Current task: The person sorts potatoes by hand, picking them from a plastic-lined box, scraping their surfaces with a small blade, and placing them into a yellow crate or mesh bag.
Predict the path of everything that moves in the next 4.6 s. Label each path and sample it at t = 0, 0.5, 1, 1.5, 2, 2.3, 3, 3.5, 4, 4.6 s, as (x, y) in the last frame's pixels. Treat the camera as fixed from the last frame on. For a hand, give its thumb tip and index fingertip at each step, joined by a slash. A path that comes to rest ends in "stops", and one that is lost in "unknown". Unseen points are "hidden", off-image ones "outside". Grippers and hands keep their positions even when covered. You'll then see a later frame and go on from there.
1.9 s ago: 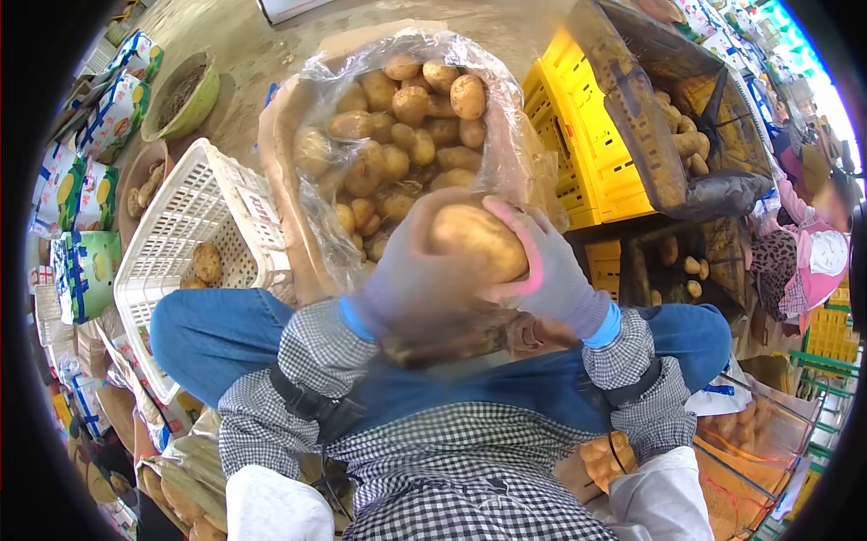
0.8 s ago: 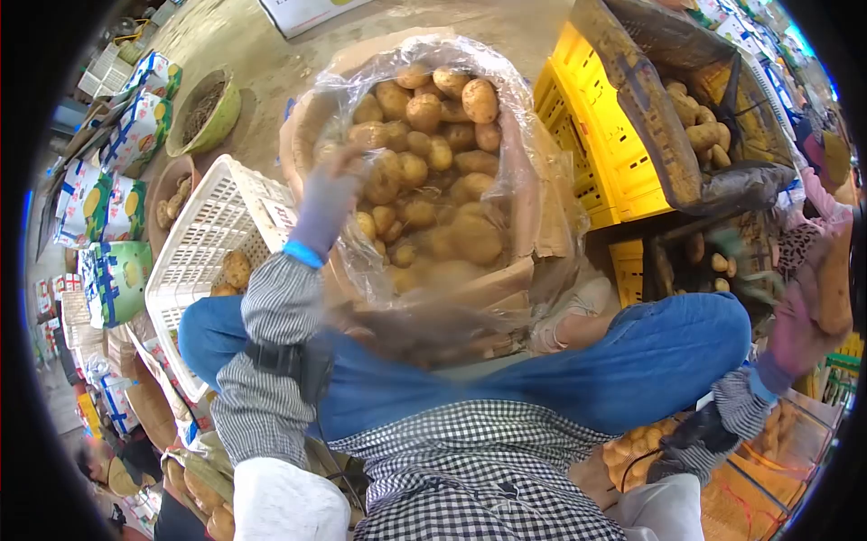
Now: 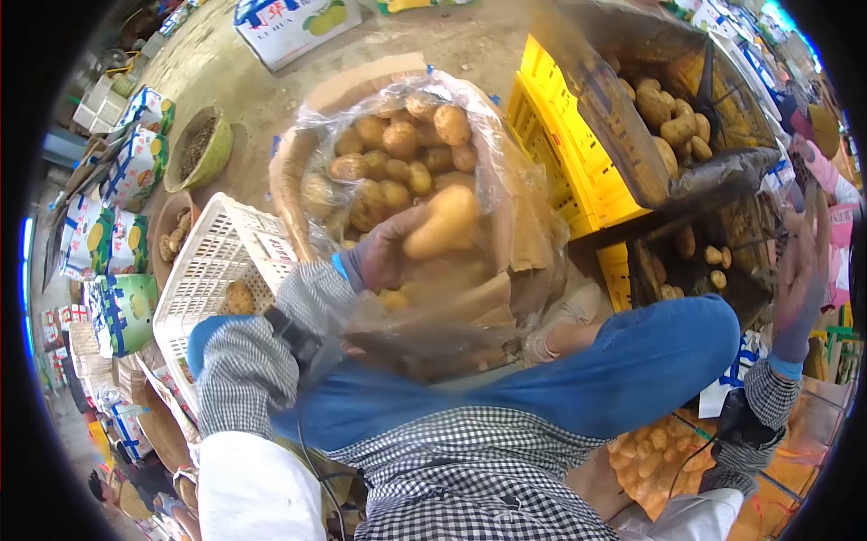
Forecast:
long potato with scuffed skin: (442, 223) (423, 241) (430, 210) (513, 234) (560, 275) (561, 276) (564, 280) (567, 284) (451, 258) (637, 174)
small blade with green handle: hidden (407, 256) (443, 215) hidden hidden hidden hidden hidden (575, 196) (584, 263)
left hand: (423, 206)/(470, 214) (383, 234)/(447, 240) (368, 224)/(425, 198) (385, 232)/(440, 222) (384, 226)/(392, 217) (406, 225)/(416, 218) (407, 220)/(416, 214) (447, 251)/(461, 236) (432, 256)/(451, 227) (452, 204)/(444, 192)
right hand: (802, 238)/(794, 204) (430, 286)/(405, 248) (458, 236)/(451, 200) (438, 268)/(406, 246) (564, 250)/(565, 248) (546, 275)/(549, 268) (512, 274)/(514, 266) (571, 295)/(570, 268) (551, 232)/(556, 201) (664, 176)/(625, 160)

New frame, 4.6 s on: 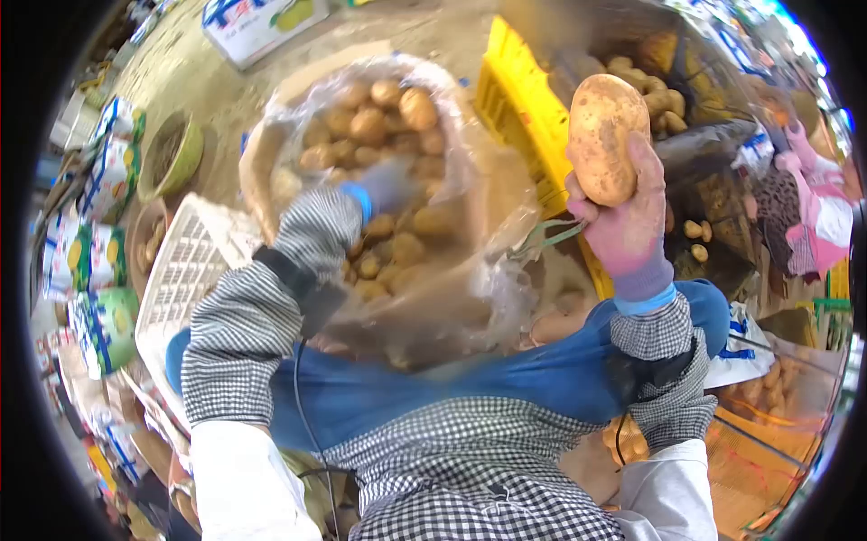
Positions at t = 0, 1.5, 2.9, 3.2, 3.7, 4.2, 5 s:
smooth pale oval potato: hidden (408, 219) (417, 238) (415, 219) (420, 235) (630, 83) hidden
small blade with green handle: (558, 231) hidden hidden (459, 170) (538, 149) (597, 137) hidden
left hand: (421, 186)/(412, 175) (407, 239)/(394, 183) (423, 262)/(408, 198) (418, 253)/(392, 185) (383, 229)/(402, 196) (405, 260)/(421, 245) (443, 257)/(405, 181)
right hand: (637, 136)/(594, 124) (428, 257)/(435, 189) (452, 229)/(435, 215) (438, 250)/(436, 187) (434, 265)/(437, 206) (658, 92)/(614, 87) (427, 253)/(428, 185)

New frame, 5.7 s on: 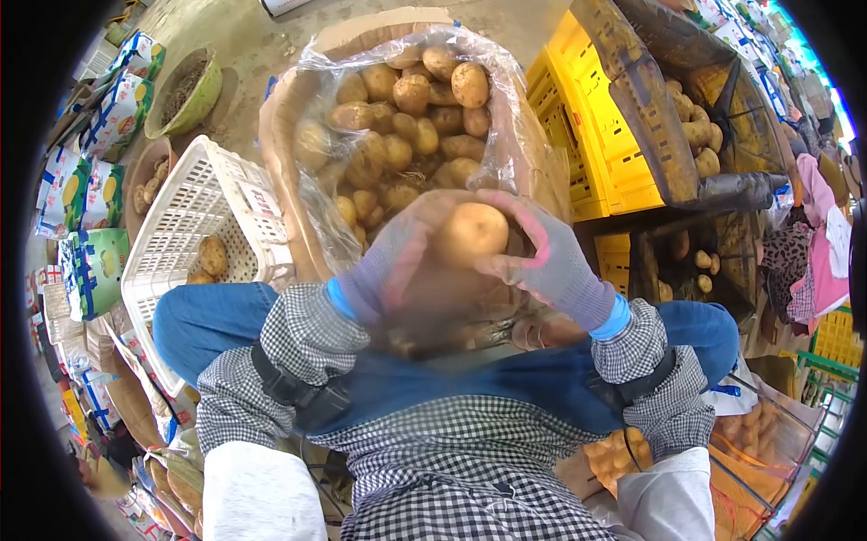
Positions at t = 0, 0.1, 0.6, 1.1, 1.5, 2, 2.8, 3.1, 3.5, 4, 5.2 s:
rounded golden potato: (471, 234) (473, 229) (483, 215) (484, 234) (486, 235) (476, 237) (83, 343) (128, 515) hidden hidden hidden
dark-speckled oval potato: (470, 84) (470, 84) (470, 84) (470, 84) (470, 84) (470, 84) (470, 84) (470, 84) (470, 84) (470, 84) (469, 215)
small blade with green handle: hidden hidden (535, 172) hidden hidden hidden hidden hidden (574, 108) (688, 145) hidden
left hand: (454, 208)/(475, 197) (447, 197)/(466, 185) (480, 248)/(470, 176) (479, 252)/(489, 197) (474, 232)/(485, 194) (491, 269)/(474, 197) (103, 375)/(75, 320) unknown
right hand: (481, 267)/(488, 195) (481, 271)/(490, 195) (487, 261)/(509, 172) (480, 280)/(501, 190) (503, 249)/(500, 191) (481, 258)/(474, 199) (525, 189)/(494, 170) (496, 186)/(469, 163) (584, 111)/(551, 97) (689, 174)/(657, 154) (465, 254)/(476, 164)

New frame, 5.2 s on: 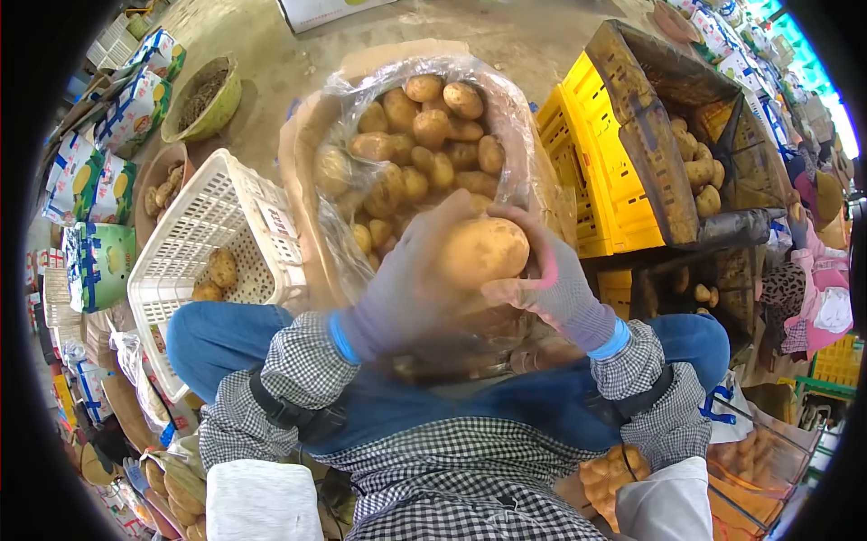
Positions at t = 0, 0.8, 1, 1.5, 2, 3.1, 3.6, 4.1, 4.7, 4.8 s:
dark-speckled oval potato: (482, 252) (487, 265) (486, 260) (767, 268) hidden hidden hidden hidden hidden hidden
large brownish potato: (431, 127) (431, 127) (431, 127) (431, 127) (439, 120) (468, 252) (476, 242) (466, 238) (472, 237) (475, 239)
small blade with green handle: hidden (531, 209) (539, 212) hidden hidden hidden (535, 190) (499, 226) (509, 215) (511, 213)
left hand: (461, 281)/(462, 197) (477, 259)/(465, 209) (484, 270)/(476, 225) (415, 196)/(416, 185) (454, 128)/(434, 117) (469, 280)/(453, 206) (446, 225)/(477, 205) (459, 253)/(452, 217) (470, 263)/(451, 224) (472, 265)/(454, 226)
right hand: (486, 295)/(498, 211) (490, 311)/(502, 217) (492, 303)/(508, 217) (774, 280)/(764, 261) (753, 292)/(757, 279) (484, 300)/(494, 213) (517, 250)/(532, 192) (498, 260)/(499, 209) (498, 261)/(496, 215) (509, 252)/(509, 209)

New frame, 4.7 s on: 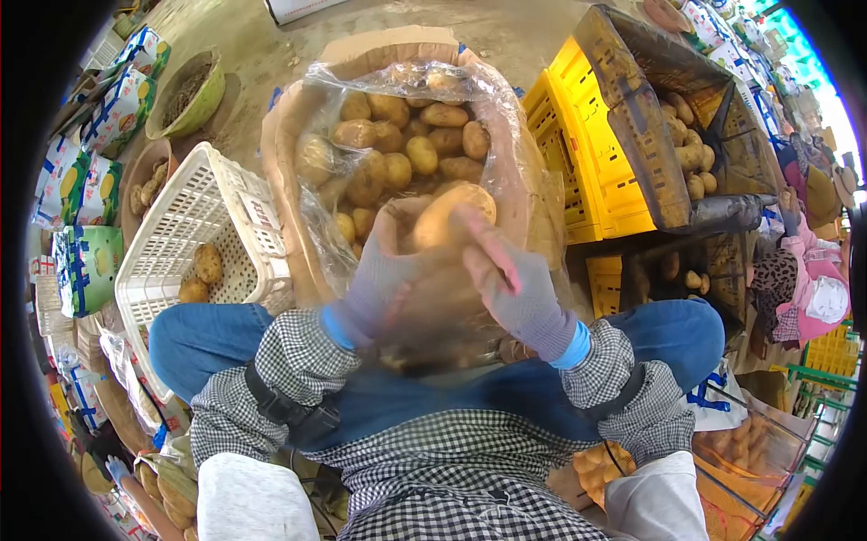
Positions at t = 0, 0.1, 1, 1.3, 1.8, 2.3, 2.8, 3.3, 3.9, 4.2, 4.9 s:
large brownish potato: (454, 219) (459, 223) (474, 227) (460, 221) (445, 228) (541, 209) hidden hidden hidden hidden hidden
long dirt-streaked potato: (367, 179) (367, 179) (367, 179) (367, 179) (367, 179) (367, 179) (390, 184) (429, 194) (434, 219) (443, 231) (444, 219)
left hand: (453, 247)/(433, 207) (454, 248)/(436, 210) (487, 278)/(462, 185) (449, 237)/(442, 173) (461, 256)/(429, 185) (411, 217)/(417, 193) (394, 174)/(355, 159) (391, 193)/(414, 168) (423, 224)/(418, 181) (429, 218)/(439, 197) (421, 216)/(441, 191)
right hand: (483, 245)/(479, 197) (494, 235)/(493, 190) (492, 247)/(486, 196) (481, 273)/(492, 184) (469, 276)/(478, 191) (543, 248)/(536, 193) (720, 325)/(722, 320) (736, 229)/(727, 189) (467, 250)/(478, 182) (472, 263)/(476, 196) (481, 226)/(472, 182)

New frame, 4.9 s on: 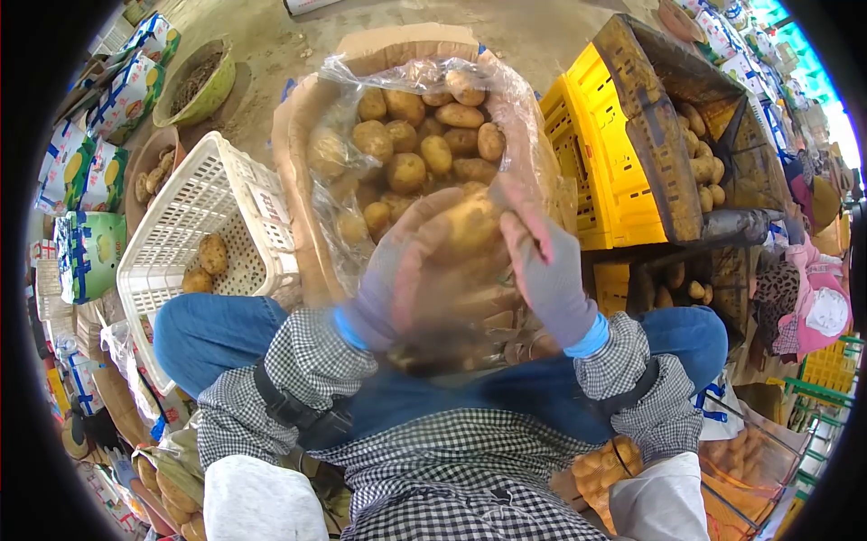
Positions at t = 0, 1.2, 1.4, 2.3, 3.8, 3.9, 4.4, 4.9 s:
long dirt-streaked potato: (467, 225) (498, 218) (492, 223) (474, 242) hidden hidden hidden hidden
oval potato with a small sprout: hidden hidden hidden hidden (480, 211) (517, 232) (505, 242) (489, 232)
small blade with green handle: (501, 200) hidden hidden hidden hidden hidden hidden (553, 264)
left hand: (446, 221)/(464, 196) (486, 263)/(472, 179) (464, 226)/(470, 184) (456, 226)/(458, 192) (484, 252)/(474, 173) (533, 287)/(520, 190) (521, 300)/(503, 213) (521, 290)/(512, 199)
right hand: (503, 233)/(496, 189) (503, 265)/(522, 174) (504, 274)/(522, 177) (521, 227)/(480, 228) (802, 267)/(795, 237) (721, 255)/(711, 213) (515, 244)/(504, 215) (565, 215)/(559, 176)

